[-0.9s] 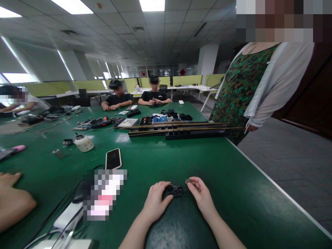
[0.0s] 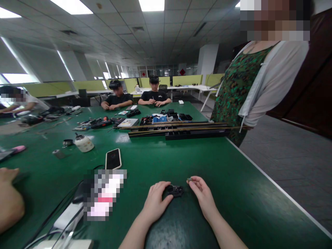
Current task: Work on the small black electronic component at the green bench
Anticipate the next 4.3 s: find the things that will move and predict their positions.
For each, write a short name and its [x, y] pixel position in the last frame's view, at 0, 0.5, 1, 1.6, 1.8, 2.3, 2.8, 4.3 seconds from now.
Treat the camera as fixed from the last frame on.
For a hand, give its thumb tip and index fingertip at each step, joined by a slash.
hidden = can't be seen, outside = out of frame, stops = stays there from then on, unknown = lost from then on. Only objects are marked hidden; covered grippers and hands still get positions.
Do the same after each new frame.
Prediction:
small gray wheel-like part: [188, 181] [189, 180] [190, 180] [189, 180] [189, 180] [189, 180] [187, 181] [177, 191]
right hand: [190, 182]/[190, 179] [191, 180]/[191, 178] [192, 180]/[191, 178] [192, 180]/[191, 178] [192, 180]/[191, 178] [191, 181]/[190, 177] [188, 182]/[188, 179] [180, 200]/[175, 188]

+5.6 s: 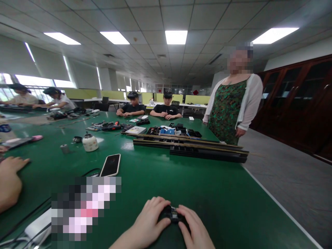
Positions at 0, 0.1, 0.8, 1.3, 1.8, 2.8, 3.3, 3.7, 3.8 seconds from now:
small gray wheel-like part: [174, 212] [175, 213] [175, 215] [177, 214] [184, 208] [193, 202] stops
left hand: [167, 220]/[172, 206] [167, 221]/[172, 205] [168, 227]/[173, 210] [167, 226]/[173, 210] [168, 222]/[172, 206] stops
right hand: [180, 223]/[174, 212] [180, 223]/[175, 211] [179, 229]/[175, 221] [180, 223]/[177, 217] [184, 212]/[184, 207] [196, 202]/[194, 198] stops

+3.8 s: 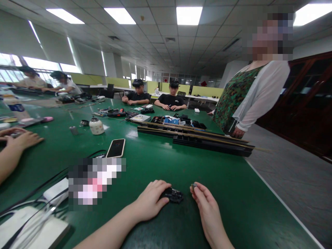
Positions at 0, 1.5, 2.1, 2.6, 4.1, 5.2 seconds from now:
small gray wheel-like part: [193, 185] [176, 194] [175, 195] [175, 195] [176, 198] [185, 190]
left hand: [167, 200]/[173, 188] [168, 202]/[174, 190] [167, 199]/[173, 188] [167, 202]/[173, 187] [169, 208]/[171, 192] [168, 203]/[172, 190]
right hand: [196, 187]/[194, 183] [178, 205]/[174, 197] [179, 206]/[175, 196] [181, 204]/[177, 194] [178, 206]/[175, 200] [185, 192]/[185, 189]

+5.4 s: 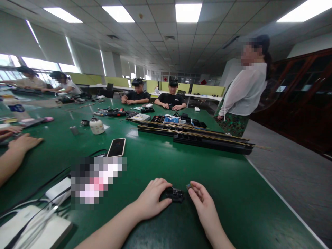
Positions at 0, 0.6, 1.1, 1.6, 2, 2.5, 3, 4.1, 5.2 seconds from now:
small gray wheel-like part: [189, 187] [193, 184] [196, 183] [196, 183] [196, 184] [195, 184] [187, 186] [177, 194] [177, 191]
left hand: [170, 201]/[173, 188] [169, 200]/[174, 187] [169, 201]/[174, 188] [169, 200]/[174, 187] [169, 200]/[174, 187] [170, 202]/[175, 188] [171, 205]/[174, 189] [171, 204]/[175, 189] [167, 194]/[173, 186]
right hand: [189, 189]/[190, 183] [196, 184]/[194, 180] [199, 183]/[196, 180] [199, 183]/[196, 180] [199, 183]/[196, 180] [198, 184]/[196, 180] [187, 190]/[187, 185] [179, 205]/[176, 198] [183, 200]/[181, 191]

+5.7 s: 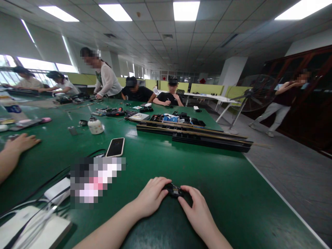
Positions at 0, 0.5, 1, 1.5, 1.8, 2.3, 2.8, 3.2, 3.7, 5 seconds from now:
small gray wheel-like part: [176, 190] [176, 190] [176, 191] [176, 191] [176, 191] [176, 191] [176, 191] [175, 191] [176, 193] [184, 187]
left hand: [166, 191]/[172, 184] [168, 198]/[172, 182] stops
right hand: [182, 197]/[180, 189] [182, 197]/[180, 189] [182, 198]/[179, 189] [182, 198]/[180, 189] [182, 198]/[179, 189] [181, 198]/[179, 190] [182, 198]/[179, 190] [182, 199]/[179, 190] [178, 202]/[176, 192] [185, 190]/[184, 184]

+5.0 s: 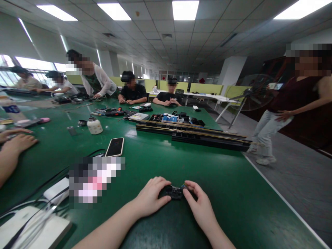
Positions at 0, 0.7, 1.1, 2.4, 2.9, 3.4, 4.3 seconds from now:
small gray wheel-like part: [183, 186] [188, 184] [189, 183] [183, 186] [175, 190] stops
right hand: [184, 189]/[184, 183] [188, 184]/[189, 182] [189, 183]/[191, 182] [184, 189]/[183, 183] [178, 197]/[174, 191] [178, 201]/[174, 192] [180, 199]/[177, 188]

